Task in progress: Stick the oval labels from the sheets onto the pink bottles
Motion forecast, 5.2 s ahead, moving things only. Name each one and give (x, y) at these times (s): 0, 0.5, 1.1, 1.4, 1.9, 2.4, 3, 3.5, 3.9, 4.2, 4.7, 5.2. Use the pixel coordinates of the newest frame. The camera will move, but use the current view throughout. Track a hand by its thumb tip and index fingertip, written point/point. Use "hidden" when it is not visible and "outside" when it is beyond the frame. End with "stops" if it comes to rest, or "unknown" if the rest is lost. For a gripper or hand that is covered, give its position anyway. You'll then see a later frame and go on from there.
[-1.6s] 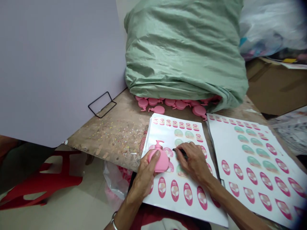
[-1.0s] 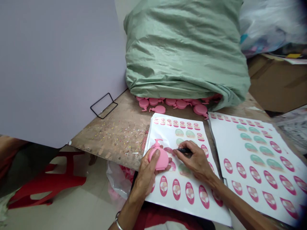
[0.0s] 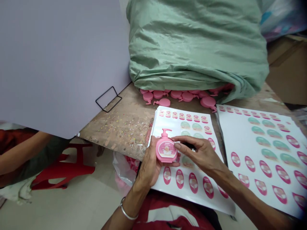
pink pump bottle: (166, 149) (166, 149) (164, 150) (170, 151) (129, 133) (126, 129) stops
pink pump bottle: (208, 102) (208, 102) (208, 102) (208, 102) (210, 99) (171, 135) (151, 153) (151, 152) (154, 157) (159, 159) (153, 154) (152, 152)
black tweezers: (186, 145) (185, 145) (183, 145) (182, 135) (182, 133) (183, 132) (172, 137) (171, 139) hidden hidden hidden (172, 144)
pink oval label: (167, 150) (166, 150) (164, 149) (170, 150) (130, 133) (126, 129) stops
pink oval label: hidden hidden hidden (160, 140) (160, 140) (160, 140) (160, 140) (160, 140) (158, 140) (157, 139) (159, 136) (153, 152)
left hand: (156, 137)/(163, 132) (154, 136)/(164, 132) (173, 149)/(169, 141) (179, 157)/(175, 143) (132, 129)/(129, 132) (173, 139)/(171, 133) (157, 148)/(152, 143) (152, 145)/(152, 142) (157, 151)/(155, 147) (165, 158)/(164, 151) (148, 145)/(153, 140) (143, 141)/(153, 138)
right hand: (174, 144)/(170, 140) (172, 144)/(169, 139) (174, 144)/(173, 138) (165, 147)/(169, 125) (208, 106)/(216, 105) (185, 130)/(181, 130) (170, 137)/(171, 138) (166, 138)/(171, 139) (163, 137)/(169, 138) (158, 136)/(166, 136) (165, 132)/(162, 130) (160, 146)/(157, 143)

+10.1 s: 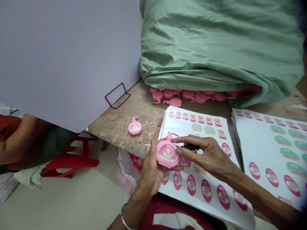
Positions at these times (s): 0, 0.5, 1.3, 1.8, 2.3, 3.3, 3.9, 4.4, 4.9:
pink pump bottle: (167, 153) (167, 152) (164, 151) (146, 138) stops
pink pump bottle: (175, 102) (175, 102) (175, 102) (175, 101) (180, 100) (179, 166) (177, 166) (176, 161) (177, 162)
black tweezers: (189, 147) (190, 147) (179, 137) (188, 123) (196, 110) (203, 165) (207, 164) (208, 161) (201, 160)
pink oval label: (168, 153) (167, 152) (164, 152) (146, 138) stops
pink oval label: (186, 162) (186, 162) (186, 162) (186, 162) (186, 162) (186, 162) (187, 161) (184, 160) (178, 162)
left hand: (155, 140)/(165, 135) (153, 140)/(168, 136) (161, 150)/(154, 144) (146, 132)/(144, 131) (152, 133)/(150, 128) (185, 161)/(180, 154) (184, 162)/(179, 154) (166, 144)/(175, 143) (165, 144)/(177, 145)
right hand: (175, 148)/(172, 143) (175, 148)/(172, 142) (166, 144)/(178, 126) (175, 104)/(179, 97) (183, 99)/(187, 107) (198, 162)/(199, 165) (196, 160)/(203, 164) (194, 156)/(187, 152) (187, 159)/(183, 152)

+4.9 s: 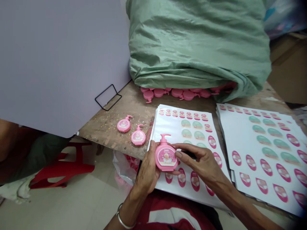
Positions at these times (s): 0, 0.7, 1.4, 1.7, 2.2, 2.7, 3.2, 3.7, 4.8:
pink pump bottle: (166, 157) (165, 157) (165, 157) (170, 161) (126, 140) (122, 140) stops
pink pump bottle: (149, 95) (149, 95) (149, 95) (149, 95) (149, 95) (150, 117) (153, 158) (152, 160) (151, 160)
black tweezers: (187, 153) (187, 153) (185, 152) (177, 141) (164, 125) (163, 132) (161, 142) (176, 149) (174, 152)
pink oval label: (167, 157) (167, 158) (165, 156) (170, 161) (126, 140) (122, 139) stops
right hand: (174, 153)/(171, 147) (175, 153)/(172, 147) (176, 151)/(175, 144) (166, 154)/(171, 128) (158, 126)/(159, 121) unknown

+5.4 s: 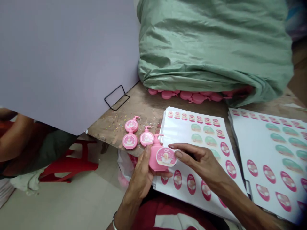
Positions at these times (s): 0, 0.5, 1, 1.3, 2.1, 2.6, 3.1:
pink pump bottle: (158, 158) (160, 159) (159, 159) (160, 160) (158, 160) (120, 153) (114, 135)
black tweezers: (188, 152) (183, 156) (182, 156) (182, 156) (181, 148) (175, 136) (155, 137)
pink oval label: (166, 157) (160, 159) (160, 161) (160, 160) (159, 160) (122, 153) (116, 134)
left hand: (152, 146)/(159, 143) (148, 145)/(159, 142) (148, 144)/(159, 143) (148, 144)/(160, 143) (166, 158)/(165, 150) (124, 148)/(126, 147) (117, 130)/(117, 131)
right hand: (175, 152)/(169, 148) (167, 155)/(163, 149) (167, 155)/(164, 150) (167, 155)/(164, 150) (169, 153)/(171, 139) (163, 137)/(171, 139) (152, 146)/(152, 131)

